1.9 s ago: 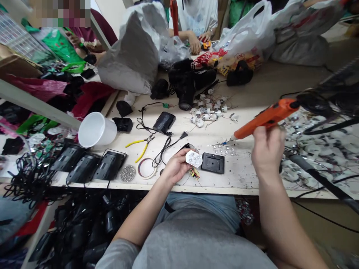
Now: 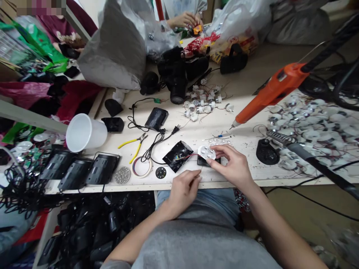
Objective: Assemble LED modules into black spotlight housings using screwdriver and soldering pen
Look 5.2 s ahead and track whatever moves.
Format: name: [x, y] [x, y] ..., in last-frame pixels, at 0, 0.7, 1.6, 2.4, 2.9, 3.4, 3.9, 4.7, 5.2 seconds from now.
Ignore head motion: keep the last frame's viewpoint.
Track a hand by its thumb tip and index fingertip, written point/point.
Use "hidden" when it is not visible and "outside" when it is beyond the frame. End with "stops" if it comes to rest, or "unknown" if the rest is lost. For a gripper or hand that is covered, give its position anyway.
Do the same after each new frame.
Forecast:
black soldering pen: [314, 162] [314, 162] [314, 162] [314, 162] [314, 162] [272, 176] [231, 190] [225, 175] [245, 200]
left hand: [197, 176]/[200, 170] [199, 161]/[195, 160] [207, 175]/[207, 170] [214, 172]/[209, 170] [210, 175]/[213, 176] [208, 171]/[209, 172] [208, 172]/[210, 172] [204, 170]/[206, 170] [201, 164]/[203, 165]
right hand: [209, 156]/[210, 150] [207, 162]/[207, 156] [209, 161]/[211, 156] [216, 163]/[211, 153] [262, 163]/[273, 163] unknown

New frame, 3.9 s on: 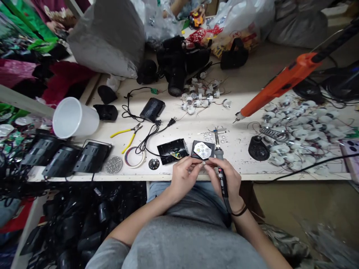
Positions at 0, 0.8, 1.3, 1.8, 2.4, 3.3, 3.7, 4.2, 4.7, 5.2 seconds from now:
black soldering pen: [222, 176] [218, 164] [238, 187] [229, 207] [226, 200] [227, 199] [237, 207] [277, 194] [280, 185] [278, 186]
left hand: [201, 164]/[203, 164] [197, 161]/[199, 161] [195, 156]/[197, 157] [194, 156]/[197, 157] [194, 155]/[197, 158] [194, 156]/[197, 159] [194, 156]/[197, 158] [195, 158]/[198, 159] stops
right hand: [208, 166]/[208, 160] [206, 160]/[207, 154] [224, 180]/[220, 163] [217, 189]/[212, 177] [214, 183]/[209, 174] [213, 182]/[209, 173] [224, 191]/[218, 181] [258, 172]/[258, 165] [267, 166]/[267, 160] [266, 166]/[266, 161]

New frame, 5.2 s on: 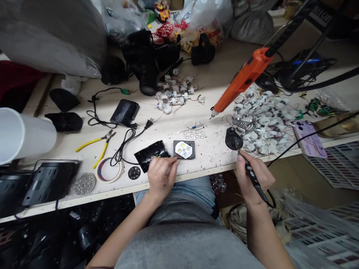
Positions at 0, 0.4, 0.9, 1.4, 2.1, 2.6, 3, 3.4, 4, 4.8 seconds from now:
black soldering pen: [251, 174] [251, 177] [219, 213] [211, 205] [209, 202] [210, 203] [214, 207] [227, 206] [260, 205] [214, 200]
right hand: [240, 157]/[240, 152] [240, 158]/[239, 152] [208, 190]/[202, 182] [198, 185]/[192, 178] [196, 183]/[191, 176] [198, 185]/[192, 178] [201, 187]/[195, 180] [212, 185]/[207, 178] [224, 182]/[219, 174] [198, 181]/[194, 176]

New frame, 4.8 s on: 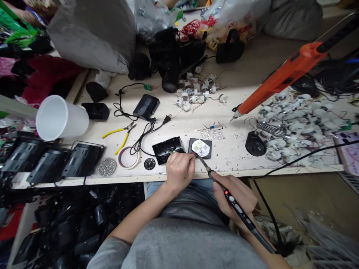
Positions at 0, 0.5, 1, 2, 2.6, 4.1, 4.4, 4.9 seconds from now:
black soldering pen: [233, 201] [226, 195] [224, 193] [343, 173] [275, 149] stops
left hand: [192, 157]/[194, 158] [192, 157]/[195, 158] [192, 157]/[196, 155] [192, 156]/[196, 156] [140, 152]/[143, 151] [151, 171]/[146, 162] [150, 171]/[146, 164] [150, 169]/[148, 163]
right hand: [214, 180]/[211, 174] [213, 179]/[209, 171] [212, 179]/[209, 172] [313, 145]/[312, 140] [209, 157]/[210, 155] [209, 170]/[208, 161] [209, 174]/[206, 167] [246, 162]/[247, 152]

